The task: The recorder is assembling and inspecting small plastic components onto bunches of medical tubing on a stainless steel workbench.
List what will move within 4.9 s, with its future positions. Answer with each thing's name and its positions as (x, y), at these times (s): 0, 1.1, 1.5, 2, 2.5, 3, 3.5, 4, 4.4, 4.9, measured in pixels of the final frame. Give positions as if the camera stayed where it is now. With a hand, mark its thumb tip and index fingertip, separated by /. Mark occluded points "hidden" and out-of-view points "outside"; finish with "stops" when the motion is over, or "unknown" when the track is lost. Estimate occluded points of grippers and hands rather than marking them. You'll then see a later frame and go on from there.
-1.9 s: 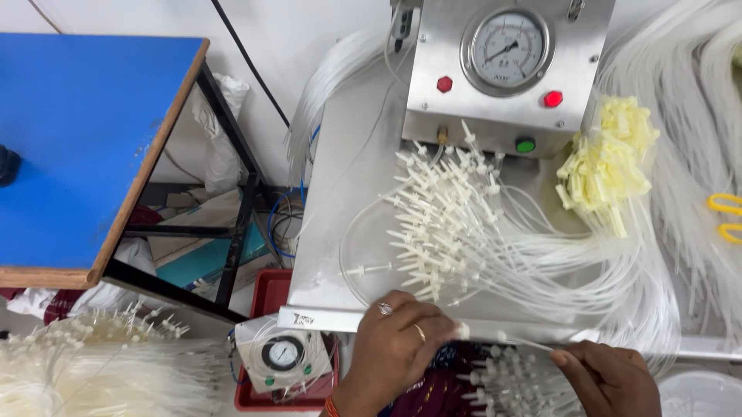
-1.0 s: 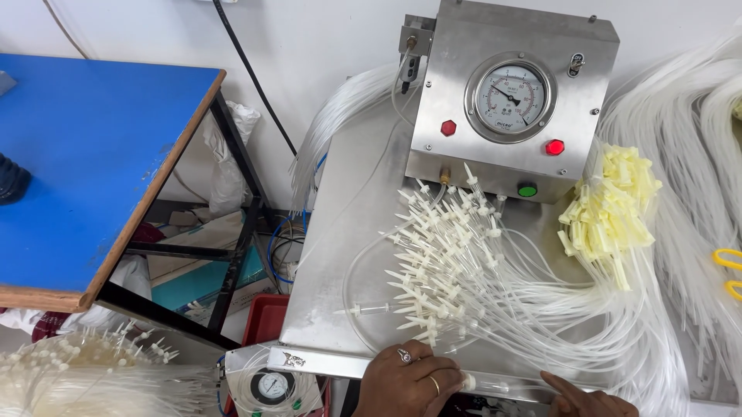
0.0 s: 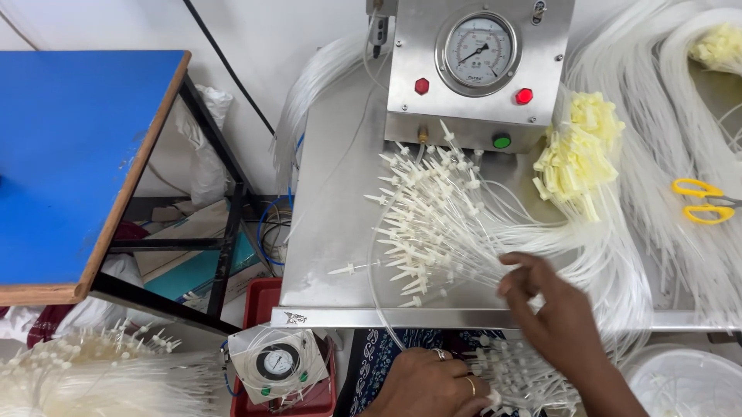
clear air hose of pressure tester: (371, 257) (336, 231) (338, 240) (344, 241) (364, 244) (346, 250) (352, 247) (333, 239) (338, 242) (338, 244)
clear IV tube with white spike: hidden (489, 328) (494, 328) (498, 331) (500, 374) (478, 365) hidden hidden hidden hidden
clear IV tube with white spike: hidden hidden hidden hidden hidden (498, 322) (488, 348) (483, 330) (493, 332) (494, 334)
left hand: (474, 403)/(474, 386) (442, 326)/(444, 320) (457, 324)/(450, 321) (458, 331)/(456, 324) (468, 376)/(464, 369) (462, 372)/(451, 352) (448, 354)/(450, 343) (436, 337)/(440, 332) (451, 330)/(449, 325) (449, 334)/(448, 330)
right hand: (514, 285)/(516, 269) (540, 349)/(546, 340) (552, 326)/(541, 312) (557, 334)/(546, 317) (505, 294)/(506, 277) (497, 322)/(492, 303) (483, 356)/(483, 337) (510, 352)/(512, 328) (544, 343)/(533, 320) (548, 334)/(538, 325)

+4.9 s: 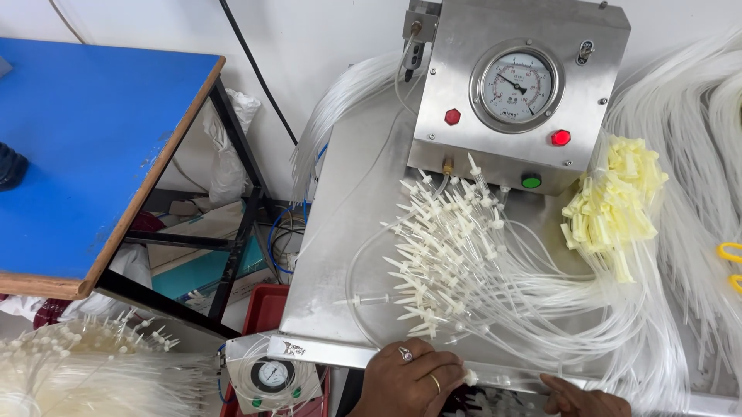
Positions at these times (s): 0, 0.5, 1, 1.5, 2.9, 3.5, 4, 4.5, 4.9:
clear air hose of pressure tester: (349, 269) (374, 278) (366, 279) (365, 273) (359, 259) (382, 292) (353, 273) stops
clear IV tube with white spike: (504, 380) outside hidden hidden hidden hidden hidden hidden hidden
clear IV tube with white spike: hidden hidden (462, 416) (486, 405) (507, 378) outside hidden hidden hidden
clear IV tube with white spike: hidden hidden hidden hidden hidden (469, 342) (492, 394) (499, 387) (505, 389)
left hand: (457, 381)/(456, 377) outside outside (461, 410)/(462, 399) (461, 377)/(461, 371) outside (439, 399)/(434, 385) (446, 393)/(450, 383) (457, 389)/(457, 380)
right hand: (564, 384)/(553, 373) (505, 338)/(512, 323) outside/(457, 390) (490, 412)/(489, 394) (569, 386)/(557, 371) (464, 354)/(470, 332) (494, 400)/(497, 375) (537, 407)/(542, 384) (568, 395)/(559, 381)

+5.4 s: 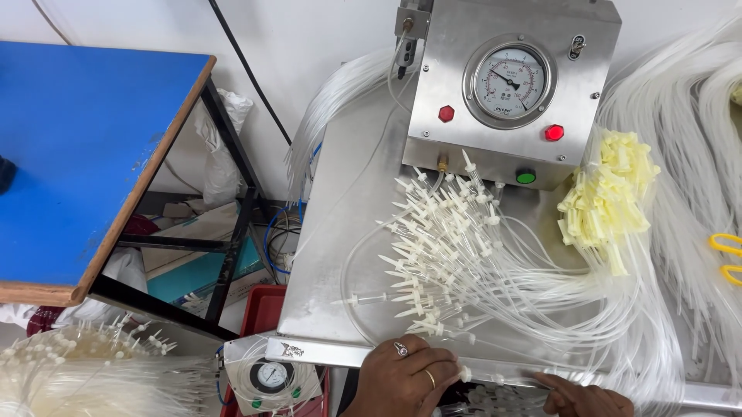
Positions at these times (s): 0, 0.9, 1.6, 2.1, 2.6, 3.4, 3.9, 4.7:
clear air hose of pressure tester: (344, 269) (356, 280) (354, 271) (341, 278) (343, 277) (387, 287) stops
clear IV tube with white spike: (499, 378) outside hidden hidden hidden hidden hidden hidden
clear IV tube with white spike: hidden (484, 392) (497, 407) (502, 389) (504, 385) outside stops
left hand: (456, 378)/(451, 372) outside/(446, 416) (449, 414)/(453, 408) (455, 388)/(452, 383) (463, 390)/(459, 383) outside outside outside
right hand: (562, 383)/(545, 368) (495, 400)/(490, 379) (513, 413)/(514, 394) unknown

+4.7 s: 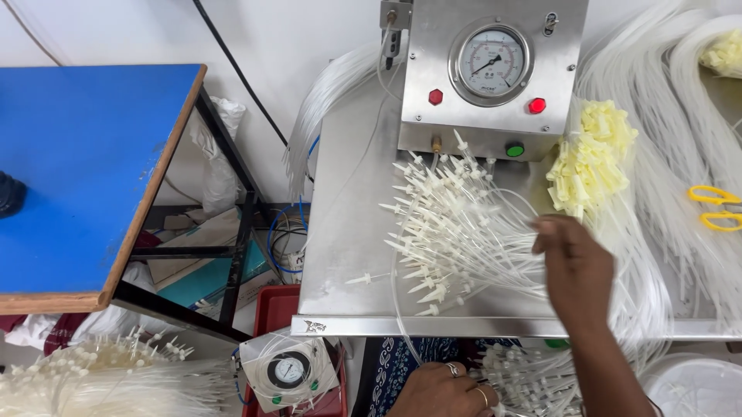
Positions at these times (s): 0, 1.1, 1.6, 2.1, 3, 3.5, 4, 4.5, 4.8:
clear air hose of pressure tester: (393, 261) (376, 243) (359, 246) (355, 253) (387, 264) (367, 246) (373, 243) (358, 241) (356, 250)
clear IV tube with white spike: hidden (518, 352) (506, 345) (514, 337) (510, 404) hidden hidden hidden hidden
clear IV tube with white spike: hidden hidden hidden hidden (442, 263) (518, 357) (509, 358) (511, 340) (511, 346)
left hand: (490, 414)/(482, 400) (482, 355)/(478, 344) (461, 341)/(465, 334) (477, 340)/(471, 334) (487, 405)/(476, 399) (470, 362)/(467, 350) (480, 358)/(483, 344) (465, 339)/(468, 331) (473, 340)/(472, 336)
right hand: (545, 228)/(535, 220) (531, 358)/(526, 344) (560, 359)/(568, 363) unknown

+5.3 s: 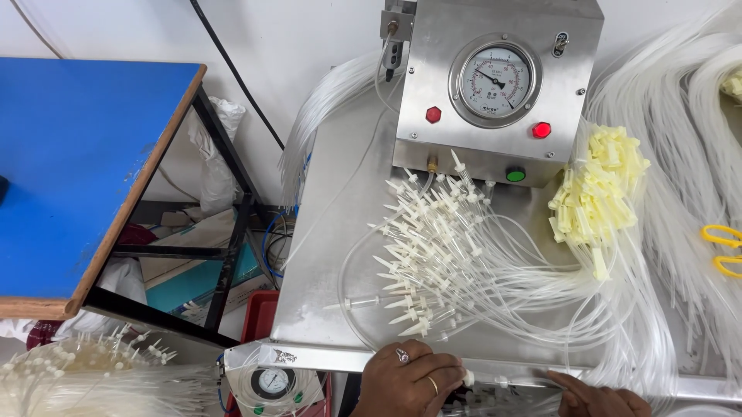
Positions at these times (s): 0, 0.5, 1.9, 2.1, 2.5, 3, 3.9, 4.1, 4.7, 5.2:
clear air hose of pressure tester: (342, 272) (377, 281) (360, 272) (334, 259) (337, 274) (342, 274) (375, 291) (370, 280) (357, 273) (339, 268)
clear IV tube with white spike: (502, 380) outside hidden hidden hidden hidden hidden hidden hidden hidden
clear IV tube with white spike: hidden hidden (492, 405) (489, 374) (496, 380) (498, 380) outside hidden hidden hidden
clear IV tube with white spike: hidden hidden hidden hidden hidden hidden (454, 304) (469, 396) (501, 407) (495, 384)
left hand: (459, 381)/(456, 376) outside (461, 407)/(463, 398) (439, 376)/(445, 369) (452, 380)/(450, 374) (453, 382)/(454, 374) outside outside (458, 409)/(459, 398) (447, 383)/(448, 376)
right hand: (569, 381)/(556, 364) (510, 327)/(514, 313) (503, 408)/(496, 387) (550, 401)/(559, 404) (555, 397)/(550, 363) (563, 389)/(553, 370) (451, 314)/(459, 302) (483, 400)/(491, 364) (513, 415)/(510, 396) (565, 405)/(566, 407)

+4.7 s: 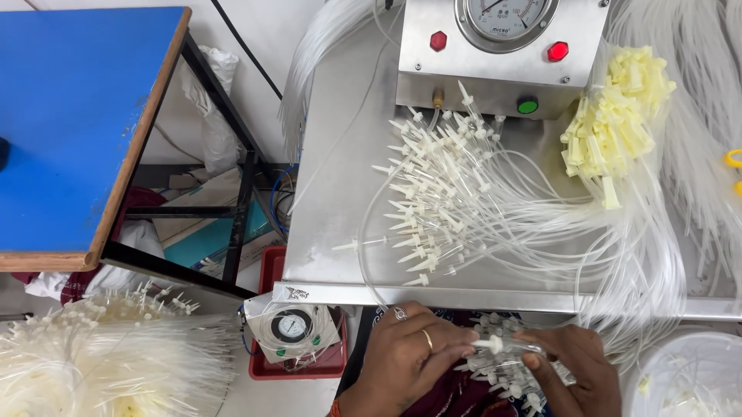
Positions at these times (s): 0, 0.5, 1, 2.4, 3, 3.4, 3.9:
clear air hose of pressure tester: (363, 222) (344, 218) (347, 222) (356, 230) (363, 229) (351, 221) (347, 233)
clear IV tube with white spike: (512, 345) (507, 325) (507, 321) (486, 363) hidden hidden hidden
clear IV tube with white spike: hidden hidden hidden hidden (499, 356) (499, 342) (512, 330)
left hand: (470, 348)/(471, 338) (458, 324)/(459, 317) (466, 319)/(461, 315) (462, 365)/(461, 356) (461, 360)/(456, 343) (458, 349)/(458, 345) (471, 331)/(463, 323)
right hand: (524, 353)/(521, 336) (576, 343)/(577, 344) (580, 322)/(568, 309) (491, 277)/(491, 249) (497, 365)/(488, 331) (520, 363)/(519, 342) (584, 335)/(575, 313)

